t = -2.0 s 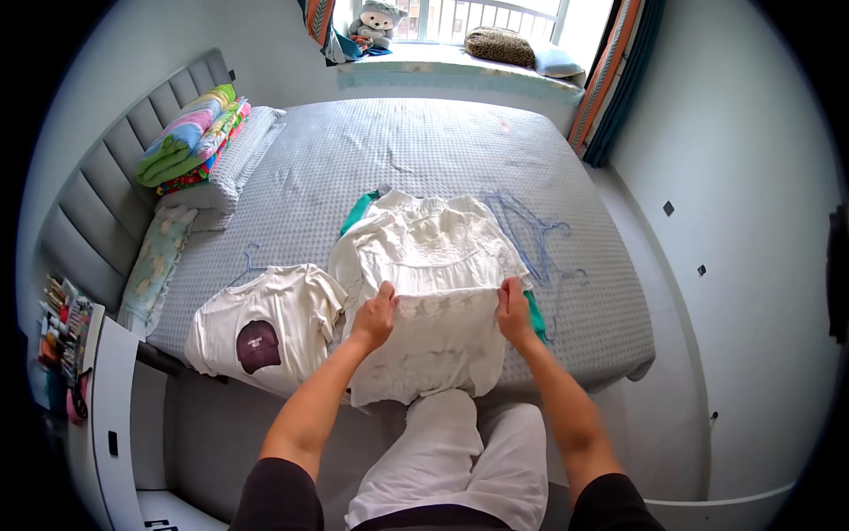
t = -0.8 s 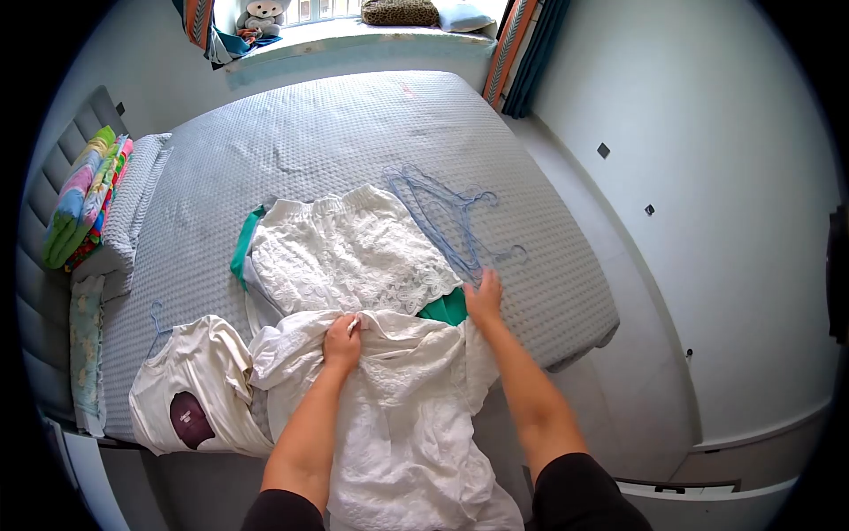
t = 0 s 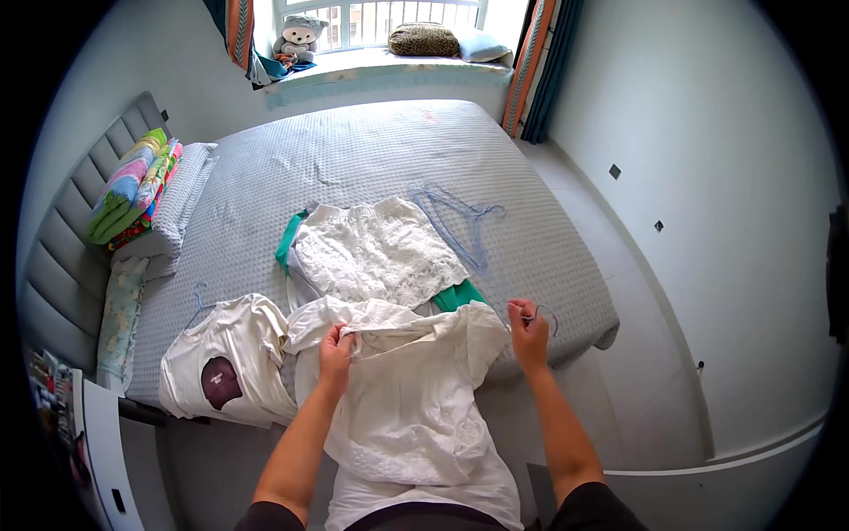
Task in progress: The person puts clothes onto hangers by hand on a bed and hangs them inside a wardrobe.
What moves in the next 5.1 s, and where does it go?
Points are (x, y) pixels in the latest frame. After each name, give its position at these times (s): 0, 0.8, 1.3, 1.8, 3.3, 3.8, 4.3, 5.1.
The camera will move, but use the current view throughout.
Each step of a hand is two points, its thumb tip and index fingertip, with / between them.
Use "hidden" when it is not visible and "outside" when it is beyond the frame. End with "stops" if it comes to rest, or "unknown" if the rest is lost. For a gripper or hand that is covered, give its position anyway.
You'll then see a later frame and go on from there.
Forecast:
white blouse: (405, 385) (395, 401) (388, 396) (392, 391) (258, 389) (257, 374) (240, 368) (231, 364)
blue hanger: (521, 319) (384, 325) (355, 334) (360, 342) (190, 323) (201, 308) stops
left hand: (354, 331)/(353, 324) (345, 360)/(342, 359) (311, 364)/(308, 367) (313, 367)/(303, 375) (137, 366)/(130, 365) (248, 376)/(224, 357) (250, 382)/(252, 377) (346, 301)/(343, 295)
right hand: (508, 308)/(509, 310) (414, 367)/(415, 348) (449, 363)/(445, 345) (470, 347)/(469, 338) (214, 307)/(214, 312) (268, 341)/(272, 310) (258, 388)/(259, 367) (414, 295)/(404, 291)

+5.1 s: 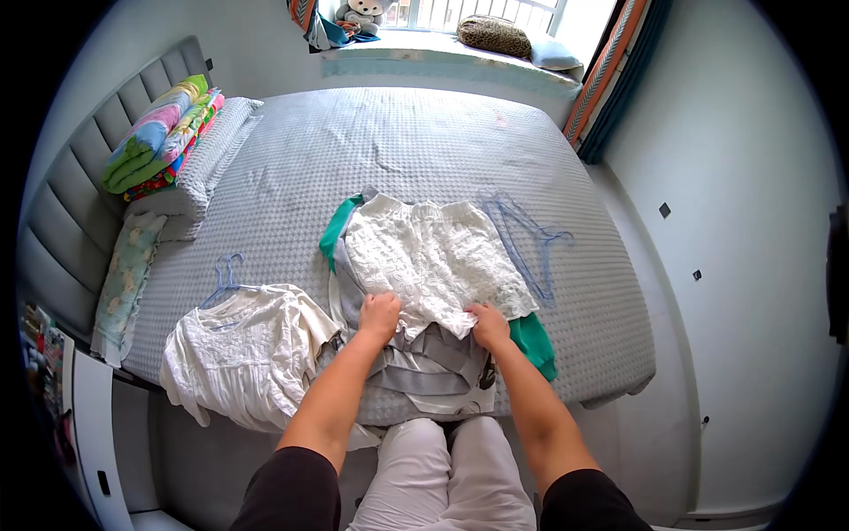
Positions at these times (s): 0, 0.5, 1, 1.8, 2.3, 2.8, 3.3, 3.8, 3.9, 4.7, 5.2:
white lace shorts: (435, 262) (456, 393) (457, 404) (459, 405) (466, 415) (450, 429) (450, 439) (457, 444) (455, 445) (460, 453) (465, 461)
blue hanger: hidden hidden (555, 249) (558, 281) (568, 364) (541, 431) (513, 430) (511, 432) (504, 433) (535, 457) (533, 452)
left hand: (399, 314)/(395, 307) (438, 417)/(438, 416) (429, 321)/(425, 314) (429, 335)/(430, 337) (464, 356)/(468, 358) (474, 403)/(470, 417) (477, 395)/(472, 402) (446, 428)/(459, 412) (435, 430)/(451, 417) (471, 428)/(460, 421) (484, 441)/(465, 434)
right hand: (477, 321)/(466, 313) (525, 433)/(515, 433) (551, 337)/(551, 330) (543, 330)/(548, 330) (556, 363)/(552, 361) (535, 390)/(523, 379) (503, 381)/(480, 384) (473, 420)/(473, 399) (481, 411)/(486, 400) (504, 431)/(503, 424) (524, 411)/(535, 402)

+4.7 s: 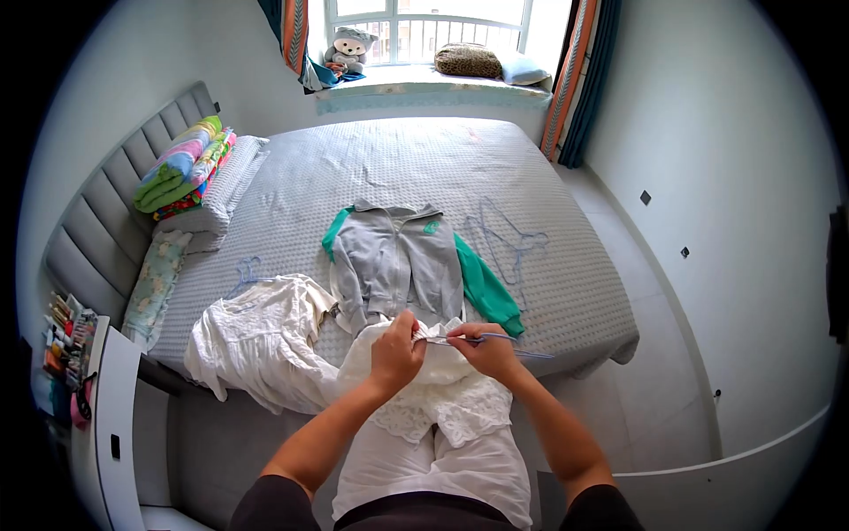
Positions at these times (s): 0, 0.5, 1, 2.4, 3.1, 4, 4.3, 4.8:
white blouse: (263, 342) (263, 342) (263, 342) (263, 342) (263, 342) (271, 314) (283, 330) (304, 346)
white lace shorts: (431, 385) (434, 388) (431, 383) (266, 366) (259, 341) (250, 349) (246, 353) (291, 388)
cream T-shirt with maroon print: (322, 303) (322, 303) (322, 303) (322, 303) (322, 303) hidden hidden (306, 341)
blue hanger: (252, 279) (252, 279) (252, 279) (252, 279) (252, 279) (258, 282) (247, 294) (303, 313)
blue hanger: (243, 283) (243, 283) (243, 283) (243, 283) (243, 283) (255, 285) (236, 299) (300, 316)
blue hanger: (464, 340) (453, 322) (448, 309) (228, 295) (246, 274) (251, 283) (214, 298) (279, 324)
left hand: (424, 336)/(413, 329) (431, 340)/(417, 337) (401, 325)/(399, 322) (180, 334)/(191, 334) (285, 334)/(274, 318) (287, 346)/(280, 330) (238, 283)/(207, 276) (296, 246)/(313, 260)
right hand: (451, 340)/(452, 336) (459, 313)/(468, 306) (441, 392)/(438, 371) (307, 306)/(307, 312) (297, 287)/(303, 278) (276, 302)/(290, 306) (285, 323)/(301, 321) (355, 334)/(371, 319)

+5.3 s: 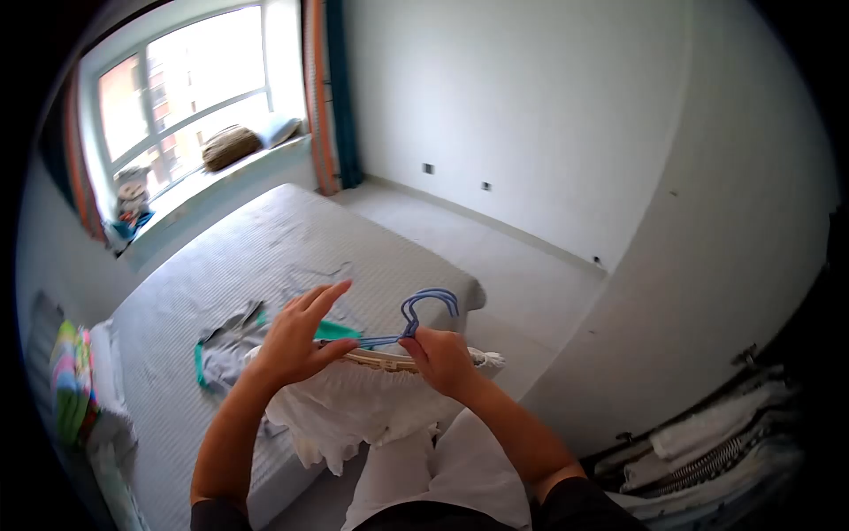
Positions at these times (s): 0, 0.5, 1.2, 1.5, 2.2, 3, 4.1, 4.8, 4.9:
white blouse: (371, 368) (730, 354) hidden hidden hidden hidden hidden hidden hidden
white lace shorts: (365, 408) (635, 389) (700, 465) (732, 488) (724, 497) (741, 486) hidden hidden hidden
cream T-shirt with maroon print: (378, 361) (620, 394) hidden hidden hidden hidden hidden hidden hidden
gray and green zip jacket: (239, 352) (239, 352) (239, 352) (239, 352) (239, 352) (239, 352) (255, 364) (257, 363) (266, 367)
white shirt with black letter print: (303, 416) (303, 416) (303, 416) (303, 416) (303, 416) (303, 416) (303, 416) (320, 399) (316, 414)
blue hanger: (409, 336) (676, 390) hidden hidden hidden hidden hidden hidden hidden
blue hanger: (406, 339) (677, 389) (783, 468) hidden hidden hidden hidden hidden hidden
blue hanger: (403, 341) (663, 394) (775, 478) hidden hidden hidden hidden hidden hidden
left hand: (356, 343)/(348, 287) (592, 357)/(594, 338) (735, 460)/(737, 466) unknown
right hand: (398, 340)/(411, 343) (659, 389)/(655, 394) unknown

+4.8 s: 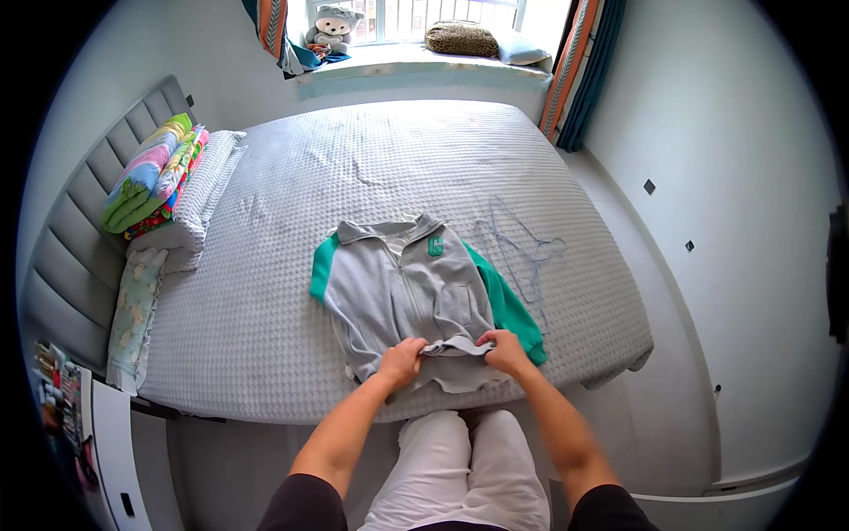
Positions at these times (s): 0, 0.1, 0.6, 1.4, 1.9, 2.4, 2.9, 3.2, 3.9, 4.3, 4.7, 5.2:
gray and green zip jacket: (411, 299) (424, 318) (449, 401) (459, 406) (461, 411) (454, 419) (451, 426) (460, 432) (454, 432) (458, 428) (465, 432) (426, 411)
white shirt with black letter print: (458, 385) (445, 403) (446, 315) stops
blue hanger: (533, 260) (533, 260) (533, 260) (535, 263) (578, 266) (565, 311) (541, 384) (530, 395) (457, 341) (435, 361) (455, 357) (387, 303)
left hand: (422, 356)/(425, 346) (436, 375)/(441, 368) (403, 302)/(381, 283) (431, 337)/(417, 335) (425, 351)/(414, 341) (400, 360)/(408, 354) (390, 375)/(390, 365) (430, 379)/(424, 360) (416, 401)/(403, 396) (393, 403)/(385, 395) (419, 408)/(417, 399) (278, 392)/(296, 390)
right hand: (490, 354)/(479, 344) (510, 370)/(498, 363) (485, 333)/(500, 303) (543, 312)/(552, 310) (554, 332)/(550, 336) (491, 372)/(513, 326) (553, 386)/(556, 397) (539, 406)/(548, 414) (474, 422)/(468, 400) (550, 383)/(548, 377) (537, 406)/(547, 383) (498, 334)/(514, 334)

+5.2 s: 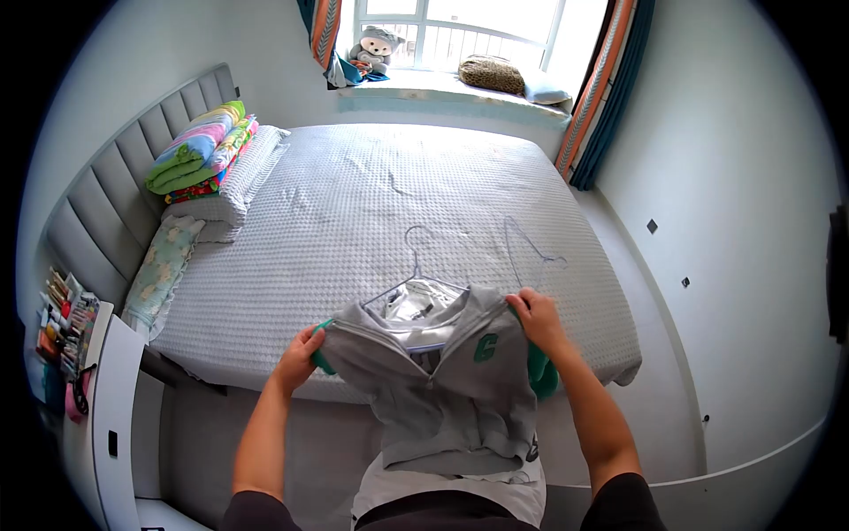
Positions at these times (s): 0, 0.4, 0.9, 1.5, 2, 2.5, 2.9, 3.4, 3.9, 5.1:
gray and green zip jacket: (438, 378) (302, 341) (284, 335) stops
white shirt with black letter print: (418, 301) (418, 301) (418, 301) (472, 356) (477, 367) (486, 393) (493, 406) (489, 418) (492, 418) (511, 418)
blue hanger: (418, 280) (270, 235) (267, 268) stops
blue hanger: (539, 260) (539, 260) (539, 260) (539, 260) (523, 281) (532, 321) (535, 342) (472, 354) (466, 333) (524, 351)
left hand: (322, 330)/(336, 333) (220, 280)/(195, 272) (394, 329)/(398, 314) (451, 301)/(432, 279) (438, 322)/(435, 321) (414, 368)/(416, 355) (420, 363)/(426, 349) (445, 354)/(443, 338) (446, 351)/(447, 339) (446, 308)/(450, 302)
right hand: (507, 298)/(519, 304) (350, 257)/(351, 249) (396, 364)/(395, 357) (533, 306)/(537, 306) (506, 321)/(514, 324) (550, 363)/(547, 378) (525, 338)/(528, 327) (453, 366)/(454, 361) (466, 351)/(472, 346) (531, 349)/(528, 350)

